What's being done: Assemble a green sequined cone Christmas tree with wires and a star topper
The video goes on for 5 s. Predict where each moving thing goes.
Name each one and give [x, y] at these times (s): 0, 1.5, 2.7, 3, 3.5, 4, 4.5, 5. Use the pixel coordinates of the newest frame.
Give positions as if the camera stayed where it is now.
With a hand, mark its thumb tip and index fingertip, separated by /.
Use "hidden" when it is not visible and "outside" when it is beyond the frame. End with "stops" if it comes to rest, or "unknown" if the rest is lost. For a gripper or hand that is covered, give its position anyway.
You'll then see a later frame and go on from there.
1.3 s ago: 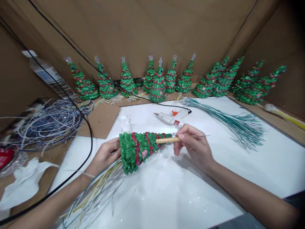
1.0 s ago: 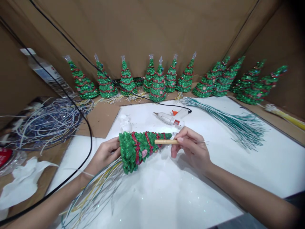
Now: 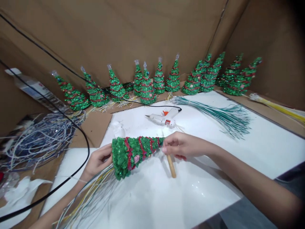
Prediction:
wooden-handled awl: [170, 161] [180, 144] [162, 143] stops
white hot glue gun with orange trigger: [162, 120] [162, 120] [180, 113] [197, 132] [193, 145] [190, 147] stops
left hand: [117, 157]/[117, 161] [119, 155]/[115, 155] [115, 154]/[115, 153] stops
right hand: [163, 153]/[169, 158] [168, 134]/[168, 135] [180, 113]/[181, 111] [185, 124]/[189, 124] [183, 130]/[189, 131] [183, 130]/[187, 132] [187, 128]/[186, 133] [187, 129]/[186, 134]

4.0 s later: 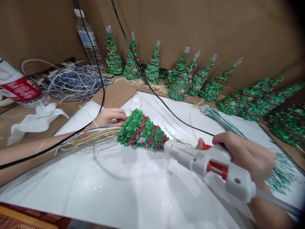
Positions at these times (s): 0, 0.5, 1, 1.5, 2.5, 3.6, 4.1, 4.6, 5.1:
white hot glue gun with orange trigger: [211, 163] [212, 164] [212, 165] [213, 163] [214, 164] [214, 165] [214, 165] [211, 169] [211, 171]
right hand: [211, 141]/[215, 147] [217, 143]/[214, 147] [216, 143]/[213, 148] [212, 140]/[215, 147] [217, 140]/[215, 147] [218, 140]/[217, 146] [219, 139]/[216, 147] [220, 141]/[216, 148] [228, 142]/[219, 148]

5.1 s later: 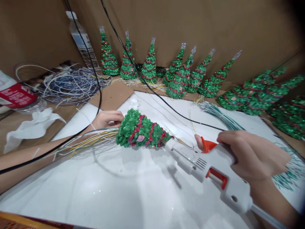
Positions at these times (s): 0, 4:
white hot glue gun with orange trigger: [212, 170] [197, 133]
right hand: [229, 139]/[220, 145] [191, 138]/[197, 138]

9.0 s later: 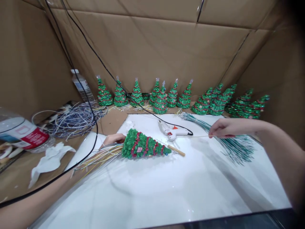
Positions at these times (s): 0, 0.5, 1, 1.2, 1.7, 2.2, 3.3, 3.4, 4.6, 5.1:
green sequined cone tree with red garland and trailing wires: hidden [140, 148] [127, 150] [127, 150] [127, 147] [127, 149] [131, 156] [130, 156] [128, 152] [125, 152]
thin pale yellow wire: [199, 137] [192, 109] [152, 134] [147, 139] [150, 151] [155, 173] [153, 209] [152, 212] [162, 176] [163, 170]
right hand: [215, 133]/[211, 139] [207, 128]/[198, 120] [141, 143]/[143, 143] [131, 150]/[132, 151] [136, 153]/[133, 153] [139, 156]/[134, 157] [136, 182]/[138, 183] [134, 184]/[137, 181] [140, 152]/[135, 154] [134, 149]/[129, 150]

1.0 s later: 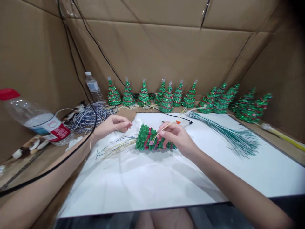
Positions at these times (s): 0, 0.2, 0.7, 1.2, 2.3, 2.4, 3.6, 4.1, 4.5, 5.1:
green sequined cone tree with red garland and trailing wires: [150, 139] [150, 139] [146, 137] [146, 138] [149, 144] [149, 144] [146, 141] [143, 141] [145, 141] [149, 141]
thin pale yellow wire: [168, 125] [162, 131] [165, 141] [172, 158] [172, 186] [171, 188] [178, 160] [178, 156] [176, 146] [162, 129]
left hand: [129, 123]/[131, 126] [131, 140]/[132, 140] [136, 148]/[138, 143] [143, 140]/[137, 144] [136, 147]/[135, 149] [136, 150]/[135, 149] [142, 136]/[133, 144] [138, 140]/[139, 143] [141, 142]/[139, 144] [138, 141]/[141, 144]
right hand: [159, 132]/[159, 133] [149, 139]/[149, 141] [152, 143]/[149, 142] [155, 145]/[152, 145] [154, 167]/[155, 167] [153, 167]/[154, 166] [156, 142]/[153, 143] [150, 140]/[146, 140] [150, 139]/[146, 136] [164, 128]/[159, 130]

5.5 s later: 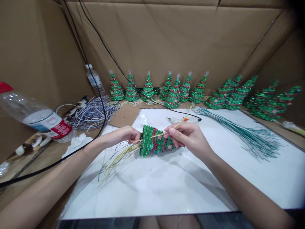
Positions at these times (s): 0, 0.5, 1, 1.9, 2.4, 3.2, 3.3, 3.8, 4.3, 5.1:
thin pale yellow wire: [167, 133] [162, 134] [157, 136] [152, 137] [152, 137] [154, 134] [154, 134] [154, 133] [153, 135] hidden
left hand: [140, 135]/[134, 145] [143, 138]/[132, 146] [137, 143]/[129, 148] [145, 140]/[138, 145] [146, 140]/[143, 146] [149, 141]/[143, 145] [150, 142]/[143, 145] [150, 140]/[145, 145] [150, 141]/[147, 144] [146, 138]/[146, 144]
right hand: [169, 130]/[165, 136] [173, 128]/[170, 132] [166, 132]/[164, 134] [156, 137]/[152, 138] [158, 137]/[154, 139] [158, 133]/[161, 139] [157, 132]/[161, 138] [157, 132]/[159, 136] [158, 134]/[154, 137] [192, 117]/[190, 119]

